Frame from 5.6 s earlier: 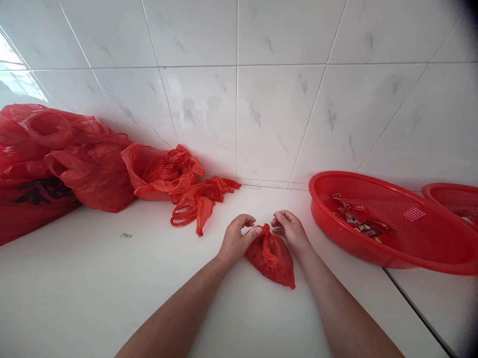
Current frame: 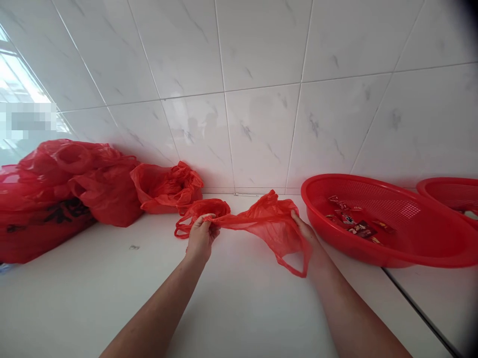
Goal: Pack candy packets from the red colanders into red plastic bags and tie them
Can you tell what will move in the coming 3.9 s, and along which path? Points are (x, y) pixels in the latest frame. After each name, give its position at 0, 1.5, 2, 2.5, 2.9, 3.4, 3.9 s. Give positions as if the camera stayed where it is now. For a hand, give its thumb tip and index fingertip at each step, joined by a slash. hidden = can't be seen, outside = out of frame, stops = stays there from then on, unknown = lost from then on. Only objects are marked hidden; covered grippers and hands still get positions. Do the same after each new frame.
red plastic bag with loop handles: (270, 223) (249, 240) (257, 244) (257, 257) (259, 259) stops
left hand: (215, 216)/(214, 217) (221, 219)/(227, 208) (253, 243)/(255, 248) (244, 248)/(245, 246) (244, 248)/(249, 239) (231, 274)/(267, 264) (250, 249)/(258, 245)

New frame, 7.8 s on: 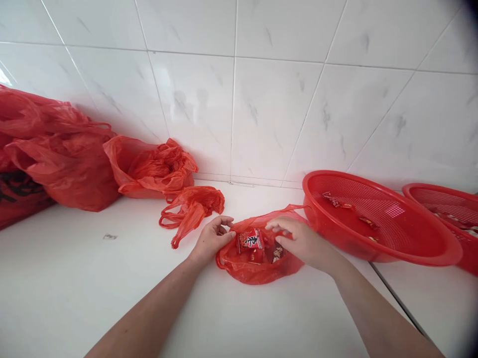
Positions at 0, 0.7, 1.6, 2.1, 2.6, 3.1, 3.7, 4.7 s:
red plastic bag with loop handles: (258, 255) (258, 260) (265, 256) (266, 256) (266, 257) (261, 259) (266, 259) (295, 241)
white and dark red candy packet: hidden hidden (337, 232) (358, 237) (384, 243) stops
left hand: (235, 232)/(233, 223) (229, 225)/(226, 217) (231, 224)/(226, 217) (231, 225)/(227, 217) (231, 225)/(227, 217) (229, 225)/(226, 218) (223, 257)/(217, 227) (206, 154)/(201, 141)
right hand: (283, 239)/(268, 236) (283, 258)/(277, 269) (351, 234)/(346, 241) unknown

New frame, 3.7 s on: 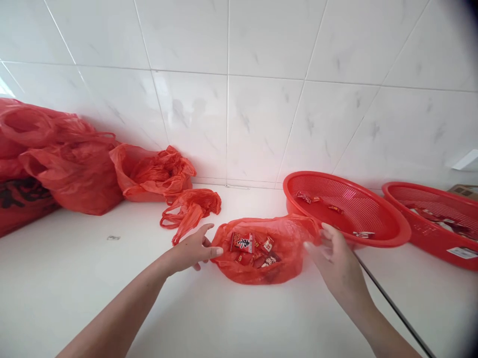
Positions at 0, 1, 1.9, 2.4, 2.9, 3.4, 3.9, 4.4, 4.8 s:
red plastic bag with loop handles: (259, 251) (275, 223) (275, 244) (261, 232) (262, 231) (255, 226) (255, 222) (252, 231) (257, 233)
left hand: (220, 249)/(214, 225) (204, 157)/(200, 147) unknown
right hand: (308, 242)/(320, 223) (366, 194)/(368, 183) (306, 219)/(297, 214) (278, 233)/(282, 227) unknown

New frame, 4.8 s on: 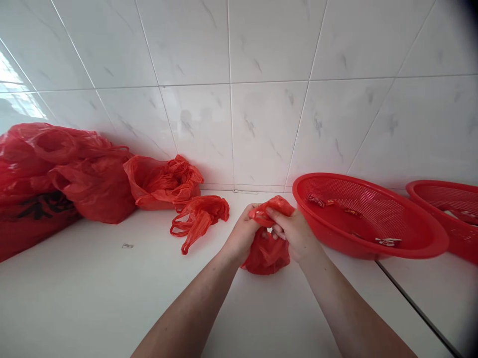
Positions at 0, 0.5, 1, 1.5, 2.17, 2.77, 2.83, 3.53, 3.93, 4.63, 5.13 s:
red plastic bag with loop handles: (267, 242) (262, 245) (263, 251) (258, 242) (261, 241) (259, 256) (259, 254) (257, 251) (265, 253) (271, 258) (270, 260)
left hand: (272, 220)/(274, 217) (254, 203)/(256, 212) (270, 222)/(279, 228) (242, 224)/(263, 227) (247, 223)/(256, 231) unknown
right hand: (267, 207)/(270, 216) (272, 215)/(262, 213) (270, 223)/(269, 226) (269, 211)/(264, 211) (281, 217)/(286, 215) (260, 262)/(256, 248) (259, 255)/(257, 248) (261, 245)/(260, 250) (291, 228)/(268, 230) (279, 230)/(279, 234) (284, 226)/(285, 230)

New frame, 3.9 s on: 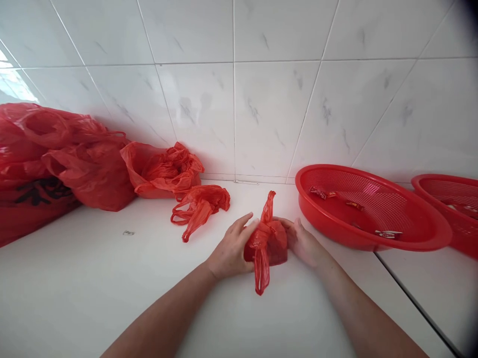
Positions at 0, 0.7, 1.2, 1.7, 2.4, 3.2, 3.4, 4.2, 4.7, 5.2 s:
red plastic bag with loop handles: (267, 244) (272, 248) (271, 250) (267, 253) (268, 258) stops
left hand: (262, 263)/(260, 224) (259, 255)/(266, 249) (264, 253)/(262, 262) (263, 240)/(258, 222) (248, 227)/(256, 230) (266, 250)/(267, 236) (259, 241)/(262, 245) (252, 243)/(262, 238) (254, 247)/(255, 249) (256, 245)/(259, 252)
right hand: (294, 219)/(270, 221) (280, 221)/(281, 225) (285, 218)/(286, 221) (266, 232)/(262, 222) (267, 239)/(263, 248) (262, 240)/(257, 238) (268, 234)/(265, 242) (262, 246)/(264, 239) (267, 244)/(262, 237) (267, 241)/(263, 241)

